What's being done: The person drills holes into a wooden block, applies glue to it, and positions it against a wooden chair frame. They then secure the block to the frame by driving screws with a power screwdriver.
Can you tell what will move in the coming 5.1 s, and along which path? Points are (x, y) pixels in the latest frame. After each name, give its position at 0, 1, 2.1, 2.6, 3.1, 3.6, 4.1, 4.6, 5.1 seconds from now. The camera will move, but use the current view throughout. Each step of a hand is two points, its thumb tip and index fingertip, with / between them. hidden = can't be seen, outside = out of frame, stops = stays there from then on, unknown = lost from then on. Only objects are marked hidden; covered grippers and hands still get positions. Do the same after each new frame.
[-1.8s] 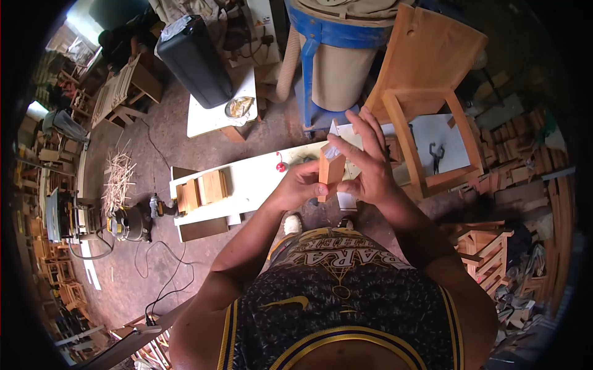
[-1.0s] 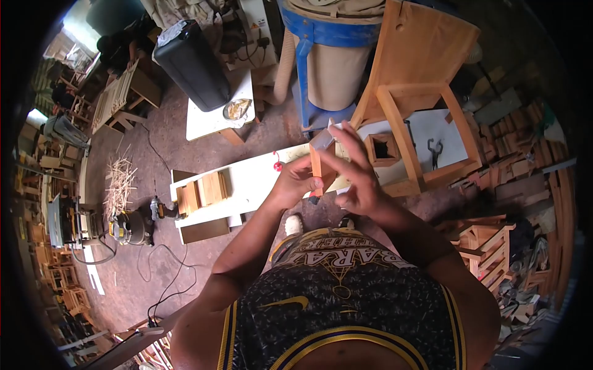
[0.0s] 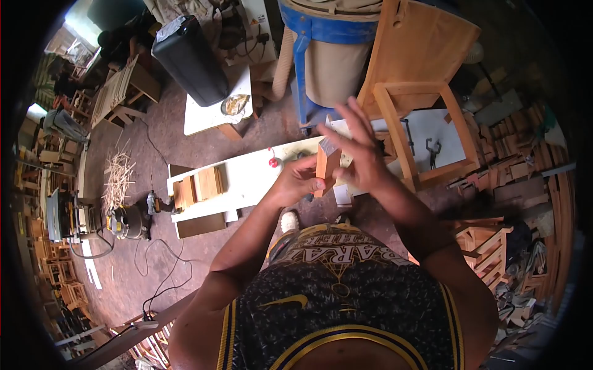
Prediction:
small wooden block with angled ends: (326, 166) (248, 127) (243, 126) (244, 126) (245, 127) (246, 127) (253, 128) (261, 128) (270, 124)
left hand: (325, 186)/(333, 161) (234, 136)/(258, 120) (229, 133)/(252, 117) unknown
right hand: (330, 177)/(325, 127) (257, 202)/(261, 148) (253, 183)/(262, 135) (261, 178)/(268, 134) (263, 190)/(260, 149) (254, 198)/(251, 152) (274, 182)/(273, 137) (279, 189)/(276, 145) (306, 175)/(294, 138)

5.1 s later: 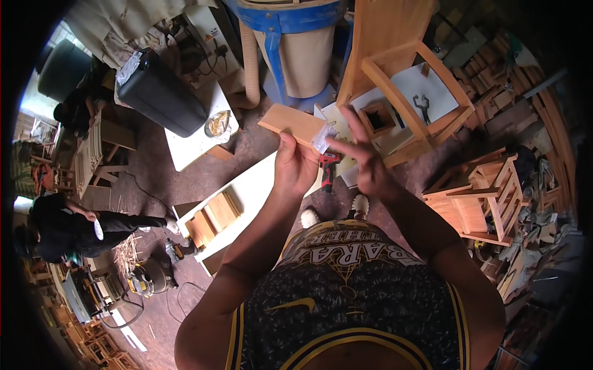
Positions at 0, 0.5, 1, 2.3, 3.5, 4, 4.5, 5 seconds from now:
small wooden block with angled ends: (296, 126) (296, 124) (301, 127) (354, 117) (336, 113) (363, 105) (417, 102) (434, 104)
left hand: (278, 135)/(296, 114) (282, 131)/(298, 111) (290, 137)/(306, 114) (350, 121)/(355, 109) (331, 122)/(338, 109) (342, 103)/(358, 91) (405, 100)/(409, 88) (437, 101)/(425, 100)
right hand: (370, 165)/(331, 132) (378, 166)/(331, 126) (349, 172)/(328, 123) (405, 167)/(383, 122) (385, 167)/(363, 125) (424, 140)/(388, 107) (466, 138)/(440, 104) (450, 124)/(458, 96)

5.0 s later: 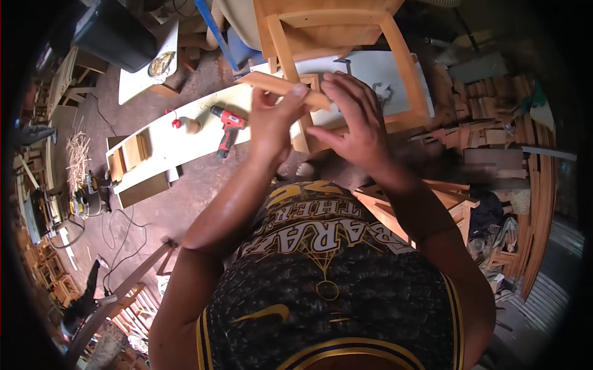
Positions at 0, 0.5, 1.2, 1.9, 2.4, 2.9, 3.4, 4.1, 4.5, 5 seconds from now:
small wooden block with angled ends: (285, 90) (340, 53) (329, 108) (330, 115) (329, 114) (330, 116) (331, 113) (330, 116) stops
left hand: (298, 85)/(287, 80) (339, 67)/(331, 68) (323, 92)/(315, 91) (321, 100)/(312, 97) (321, 99)/(310, 91) (318, 104)/(305, 93) (321, 100)/(309, 88) (314, 97)/(296, 90) (282, 77)/(283, 80) (301, 105)/(285, 98)
right hand: (318, 127)/(327, 83) (357, 75)/(367, 38) (349, 116)/(336, 96) (347, 124)/(332, 102) (351, 129)/(330, 105) (326, 118)/(314, 105) (326, 118)/(313, 103) stops

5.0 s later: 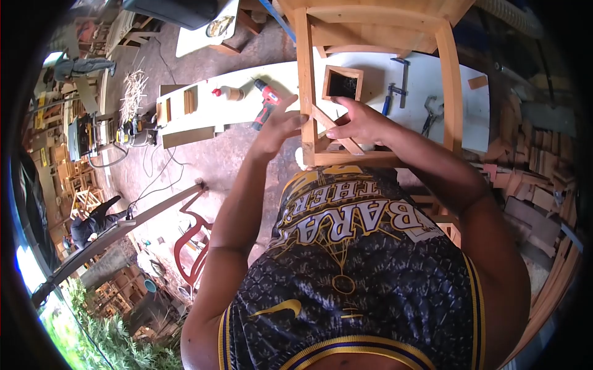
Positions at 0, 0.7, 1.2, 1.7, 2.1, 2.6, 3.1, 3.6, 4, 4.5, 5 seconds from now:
left hand: (303, 116)/(301, 100) (328, 116)/(325, 99) (325, 117)/(317, 96) (324, 117)/(314, 93) (324, 117)/(316, 96) (326, 117)/(318, 98) (324, 118)/(318, 98) (328, 116)/(324, 107) (327, 115)/(327, 103) (305, 116)/(292, 99) (170, 142)/(160, 143)
right hand: (328, 136)/(331, 104) (359, 153)/(358, 116) (359, 155)/(357, 119) (354, 158)/(352, 120) (380, 160)/(370, 125) (491, 118)/(482, 111) (466, 126)/(455, 112) (456, 169)/(452, 148) (467, 177)/(469, 173) (360, 128)/(370, 104) (251, 165)/(242, 159)

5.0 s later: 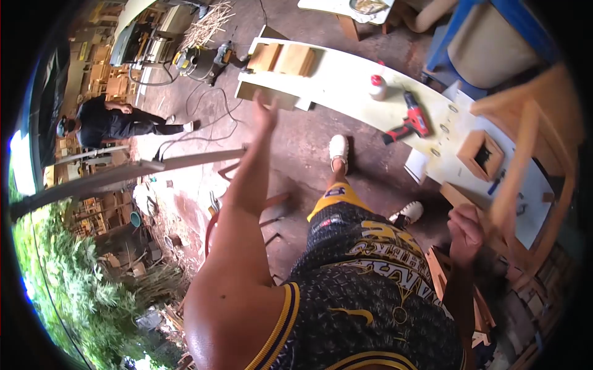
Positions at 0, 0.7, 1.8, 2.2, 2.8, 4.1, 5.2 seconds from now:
gray and yellow cordless impact driver: (228, 57) (223, 51) hidden (547, 312) hidden (571, 250) (558, 196)
small dark screw: hidden hidden hidden hidden hidden (560, 197) (534, 187)
left hand: (278, 98)/(259, 91) (226, 58)/(213, 54) (476, 152)/(476, 149) (490, 160)/(487, 161) (467, 123)/(467, 126) (558, 191)/(556, 192) (532, 192)/(533, 186)
right hand: (449, 223)/(452, 215) (371, 148)/(391, 131) unknown

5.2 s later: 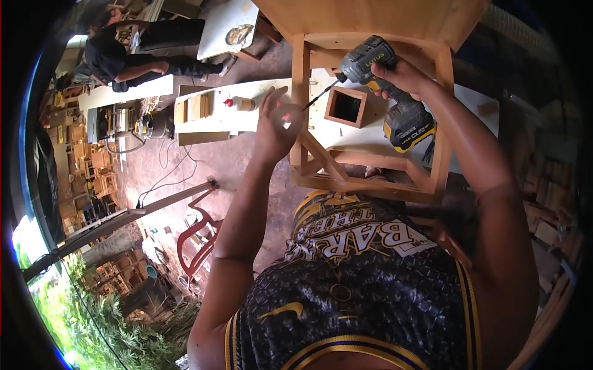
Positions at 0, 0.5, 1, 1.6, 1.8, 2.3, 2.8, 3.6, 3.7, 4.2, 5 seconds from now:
gray and yellow cordless impact driver: (386, 88) (387, 79) (396, 75) (392, 84) (393, 97) (405, 108) (389, 115) (386, 116) (386, 116) (384, 119) (387, 126)
small dark screw: (302, 109) (307, 113) hidden hidden hidden hidden (319, 136) (318, 137) stops
left hand: (300, 115)/(299, 109) (302, 120)/(298, 114) (356, 94)/(339, 90) (353, 104)/(352, 102) (368, 106)/(361, 109) (375, 104)/(376, 102) (304, 137)/(304, 135) (302, 138)/(304, 135) stops
right hand: (371, 67)/(368, 72) (393, 81)/(371, 59) (406, 89)/(377, 51) (439, 98)/(440, 91) (401, 113)/(398, 83) (405, 118)/(390, 102) (389, 127)/(374, 113) (387, 126)/(373, 114) (387, 126)/(372, 114) (385, 132)/(369, 120) (384, 140)/(369, 129)

